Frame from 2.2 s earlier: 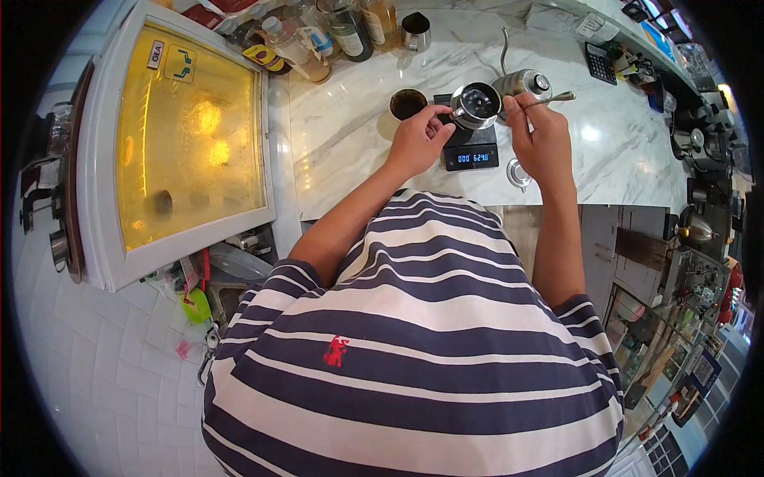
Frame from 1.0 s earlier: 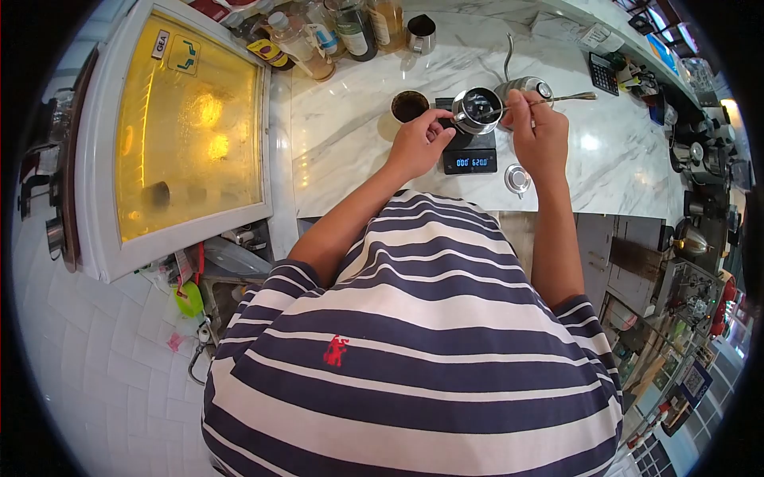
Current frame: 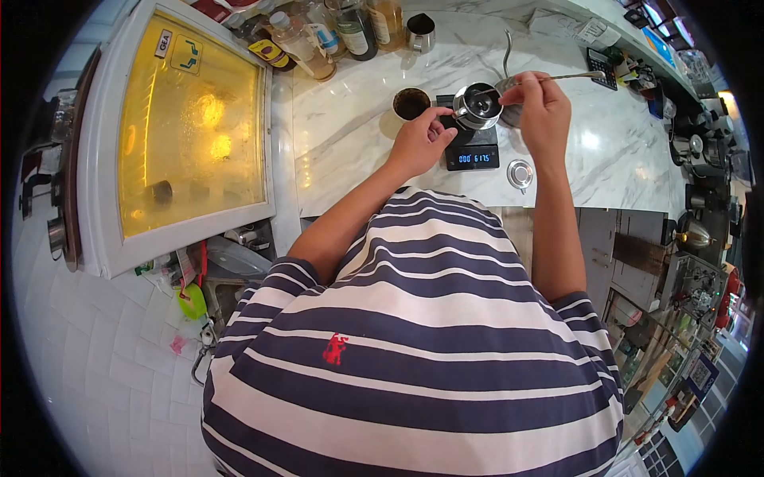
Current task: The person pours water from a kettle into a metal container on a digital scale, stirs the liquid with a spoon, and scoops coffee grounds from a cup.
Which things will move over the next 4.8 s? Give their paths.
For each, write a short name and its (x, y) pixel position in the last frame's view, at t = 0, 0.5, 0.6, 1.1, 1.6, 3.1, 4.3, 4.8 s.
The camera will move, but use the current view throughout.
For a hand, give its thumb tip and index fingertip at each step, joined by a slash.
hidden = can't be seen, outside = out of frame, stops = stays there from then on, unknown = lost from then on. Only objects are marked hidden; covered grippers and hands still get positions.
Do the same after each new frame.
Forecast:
long metal bar spoon: (537, 81) (538, 102) (533, 94) (554, 100) (545, 108) (556, 80) (565, 92) (566, 99)
left hand: (453, 134)/(450, 114) (455, 135)/(451, 115) (455, 135)/(451, 115) (455, 137)/(451, 115) (457, 144)/(444, 117) (475, 126)/(453, 110) unknown
right hand: (525, 75)/(511, 77) (530, 95)/(529, 98) (518, 89)/(516, 94) (557, 94)/(551, 93) (535, 97)/(532, 102) (560, 78)/(558, 80) (575, 89)/(566, 86) (576, 101)/(568, 100)

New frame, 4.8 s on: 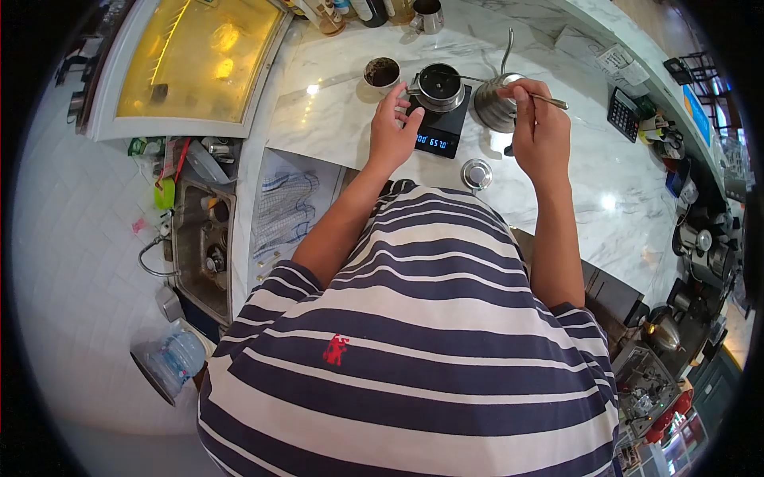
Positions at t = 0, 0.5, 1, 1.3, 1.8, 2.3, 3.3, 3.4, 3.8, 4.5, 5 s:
long metal bar spoon: (504, 85) (493, 94) (487, 102) (486, 98) (488, 100) (485, 102) (480, 97) (483, 102) (485, 104) (482, 106) (477, 107)
left hand: (422, 113)/(405, 85) (410, 104)/(406, 83) (409, 98)/(412, 85) (410, 97)/(413, 86) (410, 89)/(411, 84) (409, 87)/(411, 82) (408, 93)/(410, 80) (408, 96)/(411, 80) (410, 98)/(411, 79) (411, 88)/(414, 80) (414, 93)/(413, 78)
right hand: (515, 88)/(510, 87) (509, 98)/(502, 97) (503, 109)/(495, 106) (504, 104)/(497, 99) (507, 109)/(498, 104) (497, 110)/(492, 108) (493, 106)/(487, 103) (498, 109)/(491, 105) (500, 111)/(494, 108) (489, 114)/(486, 110) (487, 117)/(481, 110)

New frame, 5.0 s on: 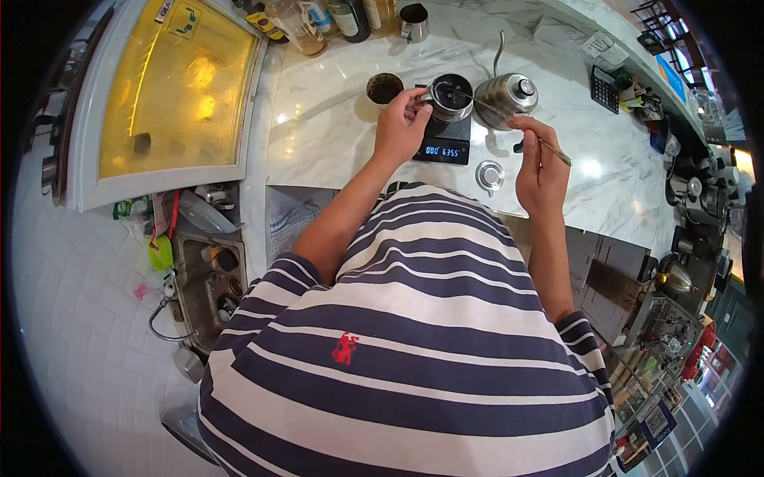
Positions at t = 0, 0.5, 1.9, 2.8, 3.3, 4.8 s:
long metal bar spoon: (513, 120) (520, 118) (523, 108) (531, 105) (535, 106) (566, 122)
left hand: (430, 107)/(425, 92) (432, 107)/(426, 93) (427, 101)/(424, 93) (426, 99)/(424, 93) (425, 101)/(423, 95) (431, 155)/(423, 143)
right hand: (526, 129)/(516, 122) (536, 130)/(526, 120) (533, 116)/(528, 112) (544, 113)/(535, 111) (549, 112)/(540, 111) (606, 143)/(591, 136)

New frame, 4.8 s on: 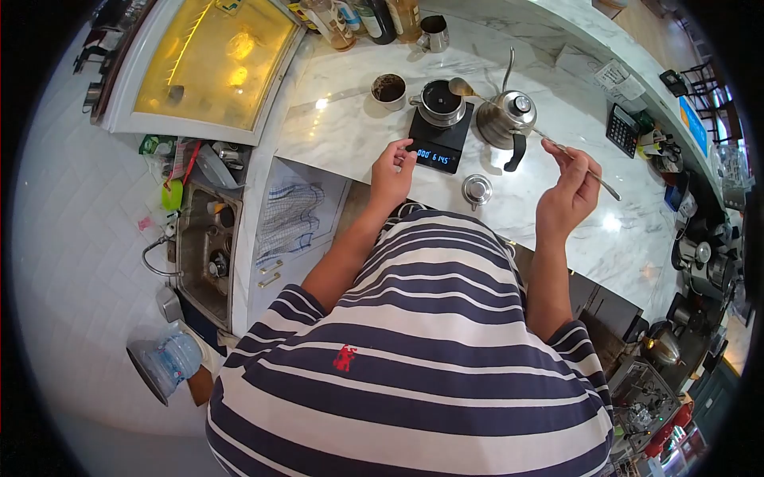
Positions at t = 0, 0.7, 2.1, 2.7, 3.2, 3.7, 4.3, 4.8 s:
long metal bar spoon: (537, 131) (460, 109) (304, 87) (267, 94) (274, 91) (275, 91) (255, 98) (277, 101)
paper cup of coffee grounds: (389, 92) (389, 92) (279, 81) (248, 78) (256, 73) (267, 71) (273, 81) (283, 83)
left hand: (414, 154)/(410, 142) (379, 128)/(366, 108) (303, 88)/(267, 59) (276, 79)/(232, 58) (285, 75)/(240, 51) (293, 79)/(254, 46) (299, 91)/(265, 54) (304, 103)/(279, 53)
right hand: (580, 158)/(566, 149) (513, 137)/(497, 128) (335, 111)/(332, 94) (266, 125)/(279, 103) (277, 120)/(290, 103) (270, 113)/(293, 109) (242, 121)/(270, 112) (271, 123)/(301, 116)

